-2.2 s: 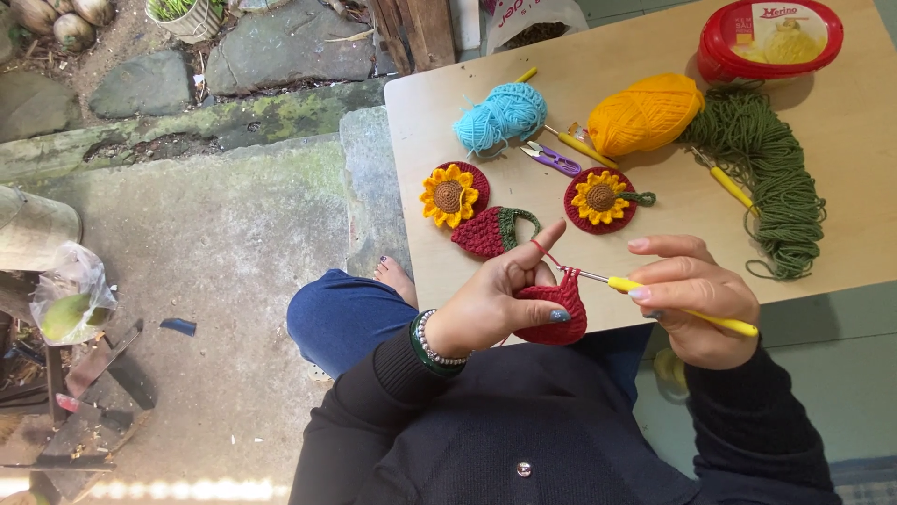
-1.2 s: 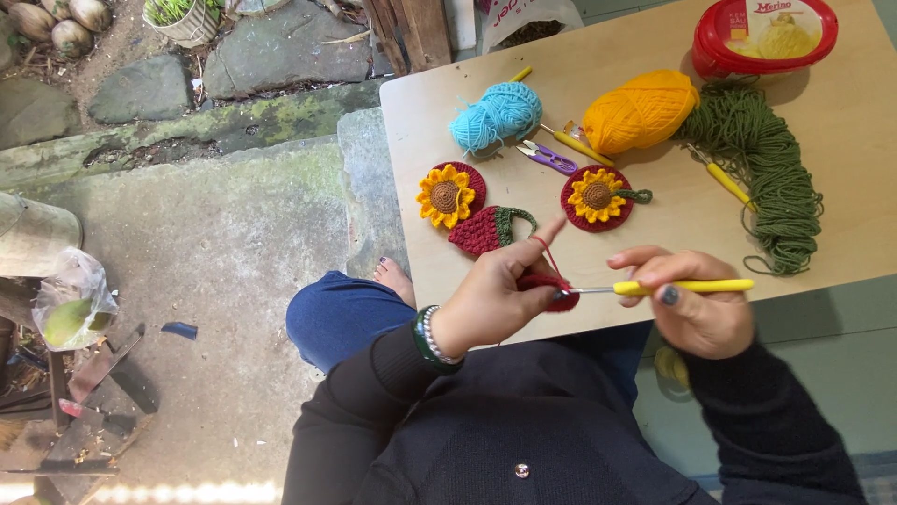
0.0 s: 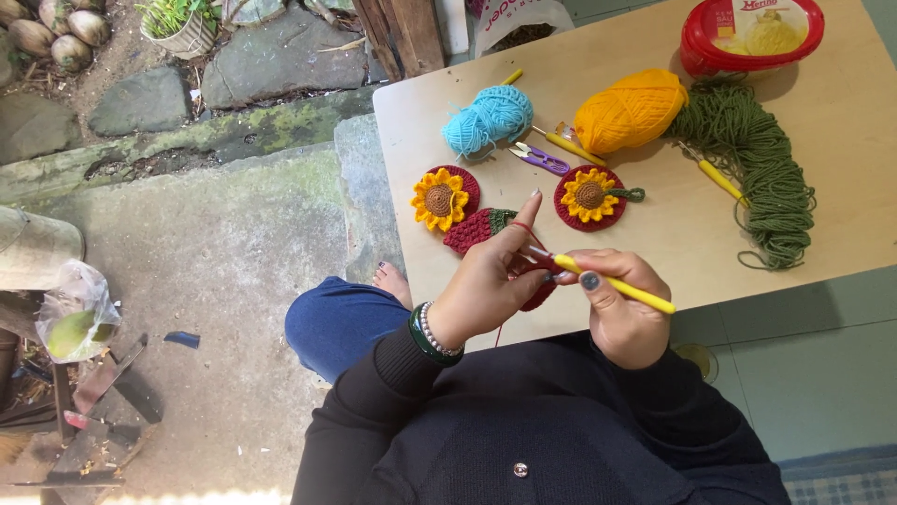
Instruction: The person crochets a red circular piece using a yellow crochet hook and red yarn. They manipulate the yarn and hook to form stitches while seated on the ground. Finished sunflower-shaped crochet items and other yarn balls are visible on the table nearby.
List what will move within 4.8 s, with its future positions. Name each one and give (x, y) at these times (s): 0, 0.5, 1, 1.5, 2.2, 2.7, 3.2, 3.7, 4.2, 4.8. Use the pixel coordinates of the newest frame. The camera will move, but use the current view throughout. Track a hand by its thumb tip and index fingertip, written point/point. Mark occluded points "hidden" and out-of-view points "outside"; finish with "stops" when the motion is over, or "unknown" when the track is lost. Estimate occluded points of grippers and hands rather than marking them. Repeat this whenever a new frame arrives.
yellow crochet hook: (600, 279) (625, 269) (606, 260) (631, 273) (560, 299) (596, 319) (612, 262) (600, 265) (586, 262) (585, 252)
red crochet circle: (538, 283) (550, 274) (550, 285) (529, 313) (542, 280) (534, 268) (546, 258) (539, 276) (527, 282) (526, 276)
left hand: (546, 277)/(544, 205) (542, 270)/(547, 256) (549, 286)/(558, 231) (516, 303)/(516, 290) (532, 286)/(534, 224) (521, 267)/(538, 216) (532, 252)/(559, 219) (552, 271)/(557, 225) (542, 274)/(534, 212) (541, 272)/(528, 210)
right hand: (585, 274)/(581, 262) (615, 262)/(612, 245) (608, 257)/(602, 244) (630, 273)/(610, 273) (547, 293)/(540, 285) (582, 321)/(566, 316) (622, 259)/(601, 257) (600, 262)/(588, 256) (589, 255)/(574, 250) (594, 244)/(579, 235)

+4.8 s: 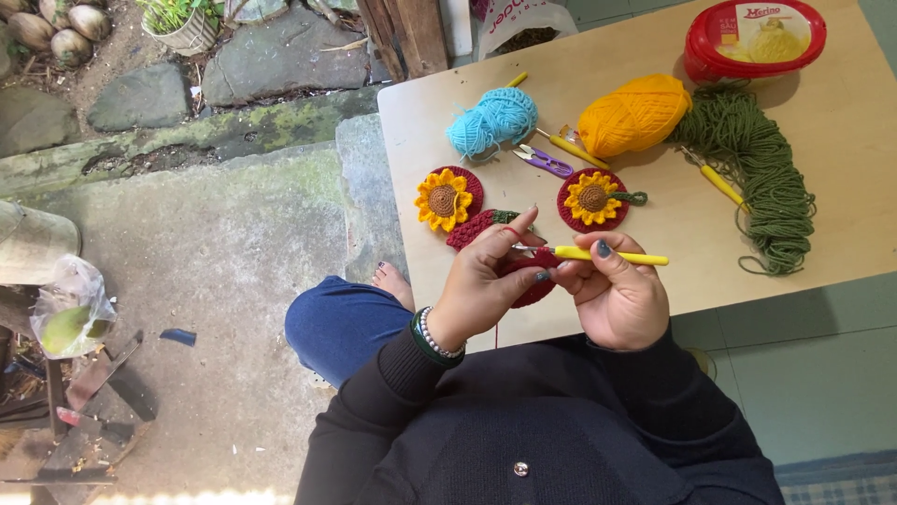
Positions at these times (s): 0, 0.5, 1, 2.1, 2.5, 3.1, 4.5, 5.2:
yellow crochet hook: (591, 254) (577, 267) (599, 293) (596, 253) (606, 251) (597, 262) (624, 305) (611, 271)
red crochet circle: (533, 276) (527, 270) (518, 287) (536, 265) (535, 280) (535, 285) (511, 328) (537, 283)
left hand: (548, 273)/(535, 211) (552, 268)/(543, 240) (545, 293)/(540, 239) (552, 266)/(544, 244) (547, 277)/(538, 202) (547, 281)/(518, 188) (528, 318)/(543, 231) (524, 279)/(523, 279)
right hand: (601, 245)/(585, 237) (591, 267)/(581, 252) (604, 312)/(596, 303) (610, 250)/(593, 242) (634, 247)/(612, 236) (616, 256)/(592, 249) (630, 318)/(614, 310) (621, 269)/(601, 259)

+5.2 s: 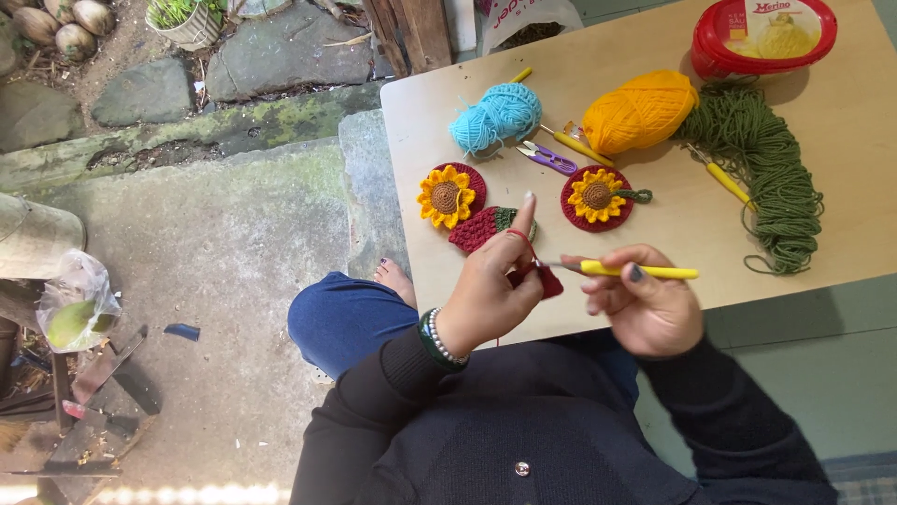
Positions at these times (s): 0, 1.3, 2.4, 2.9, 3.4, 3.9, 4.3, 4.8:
yellow crochet hook: (619, 269) (577, 241) (536, 252) stops
red crochet circle: (544, 282) (536, 270) (504, 279) stops
left hand: (528, 277)/(527, 276) (531, 278)/(523, 258) (480, 278)/(474, 260) (523, 320)/(513, 268) (531, 334)/(533, 280) (406, 220)/(351, 190) (399, 263)/(379, 245) (330, 295)/(304, 289)
right hand: (627, 267)/(606, 256) (586, 237)/(580, 222) (561, 295)/(561, 271) (527, 328)/(543, 272) (531, 342)/(542, 283) (658, 373)/(760, 378) (622, 346)/(687, 336) (585, 331)/(627, 304)

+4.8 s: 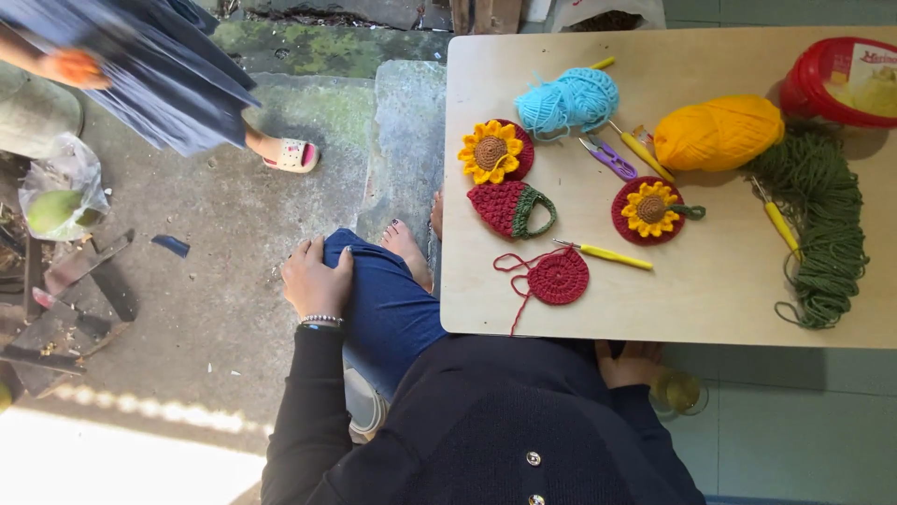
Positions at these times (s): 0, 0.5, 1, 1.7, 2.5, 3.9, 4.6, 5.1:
yellow crochet hook: (605, 254) (605, 254) (605, 254) (605, 254) (605, 254) (589, 263) (595, 264) (617, 267)
red crochet circle: (558, 276) (558, 276) (558, 276) (558, 276) (558, 276) (560, 285) (565, 287) (585, 295)
left hand: (350, 251)/(323, 239) (359, 224)/(347, 219) (366, 213)/(353, 208) (364, 216)/(351, 206) (544, 288)/(552, 271) (556, 270)/(565, 235) (562, 273)/(569, 230) (533, 262)/(545, 234)
right hand: (593, 337)/(639, 318) (598, 342)/(640, 320) (601, 342)/(643, 322) (604, 340)/(646, 322) (548, 327)/(561, 288) (578, 278)/(571, 273) (578, 285)/(571, 284) (604, 289)/(603, 292)

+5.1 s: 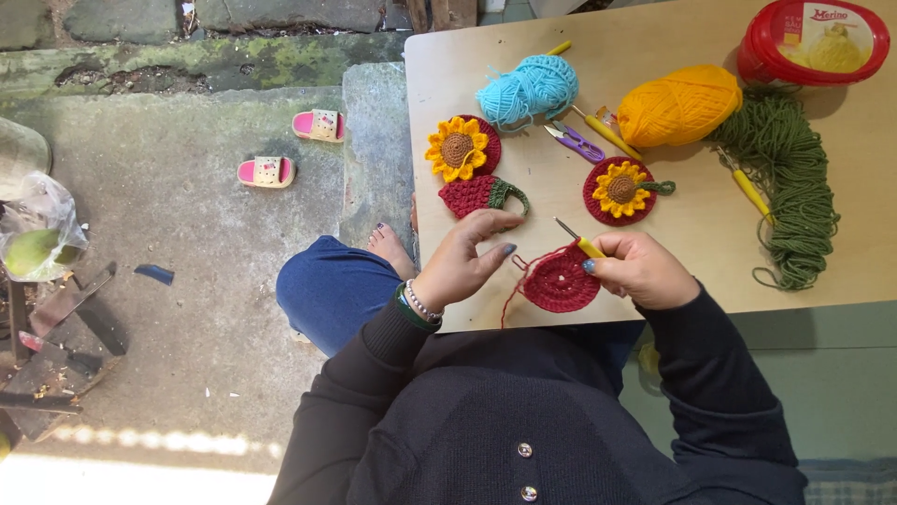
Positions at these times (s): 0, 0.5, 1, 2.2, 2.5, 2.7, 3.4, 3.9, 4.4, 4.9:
yellow crochet hook: (591, 250) (619, 254) (618, 237) (628, 230) (630, 230) (631, 229) (621, 221) (614, 243) (642, 255) (644, 256)
red crochet circle: (562, 281) (598, 291) (600, 270) (606, 262) (611, 259) (610, 260) (602, 238) (580, 256) (591, 266) (580, 255)
left hand: (513, 248)/(523, 218) (509, 269)/(536, 249) (550, 286)/(560, 277) (581, 252)/(606, 223) (583, 215)/(600, 223) (592, 224)/(621, 199) (598, 223)/(605, 219) (588, 236)/(587, 185) (591, 255)/(594, 190) (578, 253)/(576, 184)
right hand: (587, 269)/(587, 272) (612, 274)/(609, 277) (623, 255)/(617, 263) (629, 250)/(629, 262) (633, 249)/(637, 262) (633, 248)/(639, 260) (623, 240)/(620, 228) (626, 253)/(625, 232) (643, 255)/(642, 239) (650, 257)/(631, 234)

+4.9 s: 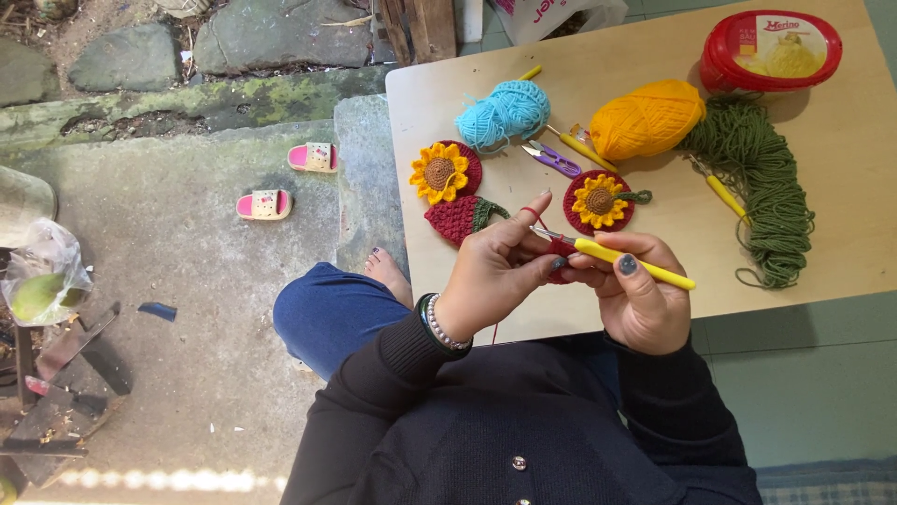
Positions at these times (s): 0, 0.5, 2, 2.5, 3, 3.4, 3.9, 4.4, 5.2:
yellow crochet hook: (615, 258) (613, 271) (620, 262) (626, 254) (662, 269) (581, 313) (594, 312) (644, 312) (658, 254)
red crochet circle: (559, 262) (556, 248) (551, 280) (543, 294) (556, 293) (560, 264) (559, 275) (563, 262) (582, 242)
left hand: (555, 260)/(548, 195) (559, 254)/(555, 199) (552, 274)/(569, 229) (540, 283)/(563, 242) (540, 286)/(576, 239) (552, 271)/(564, 214) (547, 276)/(568, 226) (538, 256)/(568, 223) (586, 243)/(597, 191)
right hand: (622, 259)/(602, 238) (607, 265)/(607, 242) (615, 263)/(591, 255) (622, 249)/(599, 252) (631, 265)/(615, 269) (567, 299)/(558, 279) (578, 310)/(565, 300) (619, 312)/(601, 302) (672, 249)/(648, 244)

